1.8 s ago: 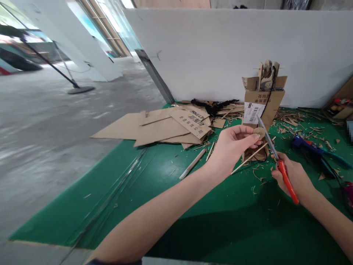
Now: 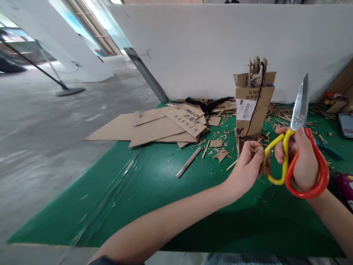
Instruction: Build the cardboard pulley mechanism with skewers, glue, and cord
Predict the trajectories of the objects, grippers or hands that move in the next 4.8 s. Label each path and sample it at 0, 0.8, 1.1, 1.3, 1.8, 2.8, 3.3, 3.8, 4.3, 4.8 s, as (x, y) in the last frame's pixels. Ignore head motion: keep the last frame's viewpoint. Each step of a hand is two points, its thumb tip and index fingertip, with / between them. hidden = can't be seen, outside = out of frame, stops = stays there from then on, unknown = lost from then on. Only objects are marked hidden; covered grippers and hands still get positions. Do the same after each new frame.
scissors with red and yellow handles: (297, 138) (295, 138) (299, 137) (297, 138) (315, 132) (319, 133) (340, 144) (338, 136) (312, 135) (295, 144)
small round cardboard disc: hidden (252, 143) (247, 138) (250, 141) hidden hidden hidden hidden hidden hidden
metal nail: hidden (249, 128) (243, 123) (249, 128) (222, 112) hidden hidden hidden (115, 88) (197, 84)
left hand: (265, 146)/(260, 150) (268, 158)/(267, 156) (258, 145)/(254, 140) (255, 147)/(253, 147) (246, 131)/(246, 139) (97, 77)/(108, 84) unknown
right hand: (295, 126)/(276, 133) (293, 140)/(277, 135) (293, 144)/(281, 135) (294, 145)/(279, 135) (297, 138)/(291, 125) (320, 129)/(300, 130) outside/(341, 123) (349, 115)/(328, 123) (325, 122)/(292, 130) (312, 135)/(278, 140)

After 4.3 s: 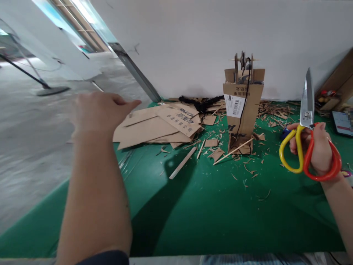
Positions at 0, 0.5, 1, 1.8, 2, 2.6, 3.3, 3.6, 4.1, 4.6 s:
scissors with red and yellow handles: (307, 132) (291, 142) (312, 136) (301, 141) (307, 129) (290, 139) (290, 142) (289, 145) stops
small round cardboard disc: hidden hidden (247, 140) (258, 164) (251, 153) (254, 153) (263, 156) (265, 156) (269, 170) (271, 173)
metal nail: (97, 86) (185, 80) (246, 121) (261, 141) (250, 128) (254, 130) (265, 147) (266, 153) (267, 171) (269, 175)
left hand: (142, 102)/(126, 110) (232, 128)/(229, 124) (266, 152)/(265, 157) (274, 160)/(262, 165) (267, 158)/(265, 156) (268, 163)/(271, 158) (267, 172)/(277, 179) (265, 170)/(267, 158) (278, 180)/(274, 174) (279, 185)/(275, 177)
right hand: (320, 120)/(288, 129) (307, 133)/(274, 138) (342, 131)/(284, 133) (288, 126)/(289, 132) (288, 130)/(295, 124) (287, 138)/(290, 131) (272, 147)/(259, 134) (265, 154)/(260, 157) (269, 165)/(267, 168) (271, 168)/(269, 171)

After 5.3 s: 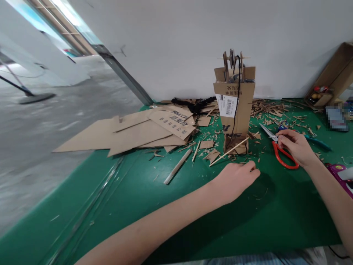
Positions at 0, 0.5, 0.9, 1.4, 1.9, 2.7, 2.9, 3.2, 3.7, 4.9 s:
small round cardboard disc: (249, 172) (240, 172) stops
metal nail: (266, 162) (266, 155) (265, 164) (263, 164) (267, 147) (257, 151) (256, 153) (254, 155) (255, 154) (255, 150)
small rectangular cardboard piece: (206, 144) (207, 139) (207, 135) (207, 132) (206, 128) (250, 149) (249, 149) (248, 149) (251, 149) (249, 147)
left hand: (243, 179)/(253, 178) (226, 160)/(216, 161) unknown
right hand: (277, 137)/(276, 137) (268, 150)/(268, 151) (262, 158)/(266, 163) (262, 158)/(264, 163) (269, 145)/(267, 144) (263, 156)/(257, 155) (264, 159)/(255, 158) (262, 162)/(251, 159) (261, 160)/(254, 156) (259, 155)/(257, 157)

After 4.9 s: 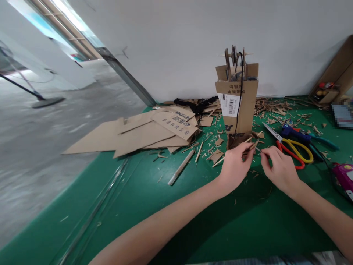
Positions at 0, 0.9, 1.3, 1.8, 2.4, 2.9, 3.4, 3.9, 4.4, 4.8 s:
scissors with red and yellow handles: (286, 143) (286, 143) (286, 143) (286, 143) (286, 143) (286, 143) (286, 143) (286, 143) (286, 143) (280, 140)
small rectangular cardboard piece: (253, 146) (255, 146) (256, 146) (256, 146) (257, 146) (258, 148) (263, 147) (260, 153) (258, 158) (250, 137)
left hand: (252, 150)/(257, 147) (252, 154)/(255, 150) (252, 153)/(256, 148) (252, 154)/(257, 148) (252, 154)/(259, 146) (254, 155)/(261, 148) (254, 147)/(257, 141) (258, 151)/(257, 153) (260, 156)/(259, 158) (249, 135)/(250, 140)
right hand: (262, 154)/(261, 156) (260, 155)/(263, 160) (259, 153)/(265, 158) (260, 155)/(262, 162) (259, 154)/(263, 160) (260, 154)/(263, 160) (265, 150)/(270, 157) (260, 155)/(261, 159) (259, 157)/(263, 165) (279, 147)/(279, 139)

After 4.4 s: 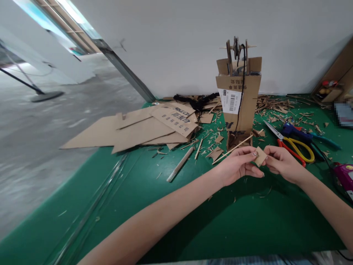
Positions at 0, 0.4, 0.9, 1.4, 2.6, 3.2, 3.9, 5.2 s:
scissors with red and yellow handles: (287, 141) (281, 138) (284, 141) (302, 120) (271, 146) stops
small rectangular cardboard piece: (259, 156) (251, 135) (248, 130) (240, 123) (253, 118) (255, 121) (256, 122) (258, 124)
left hand: (261, 154)/(260, 156) (251, 133)/(251, 137) (249, 129)/(248, 132) (240, 124)/(239, 124) (254, 118)/(253, 120) (254, 121)/(252, 127) (257, 122)/(253, 128) (258, 124)/(254, 129)
right hand: (259, 156)/(264, 164) (281, 146)/(281, 138) (293, 149)/(293, 137) (286, 131)/(293, 125) (262, 164)/(259, 138) (260, 164)/(258, 140) (261, 168)/(260, 138) (260, 160)/(259, 141)

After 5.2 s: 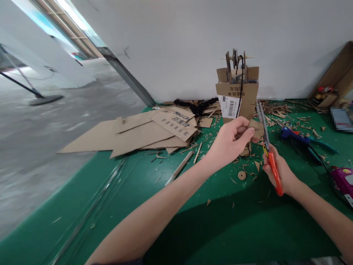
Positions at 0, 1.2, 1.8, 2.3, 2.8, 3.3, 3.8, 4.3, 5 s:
left hand: (255, 130)/(252, 135) (252, 128)/(255, 132) (253, 128)/(251, 128) (254, 129)/(251, 129) (253, 128)/(253, 126) (253, 129)/(254, 128) (252, 126)/(250, 119) (254, 131)/(251, 125) (258, 135)/(255, 127)
right hand: (259, 164)/(258, 146) (261, 165)/(263, 144) (263, 170)/(259, 143) unknown

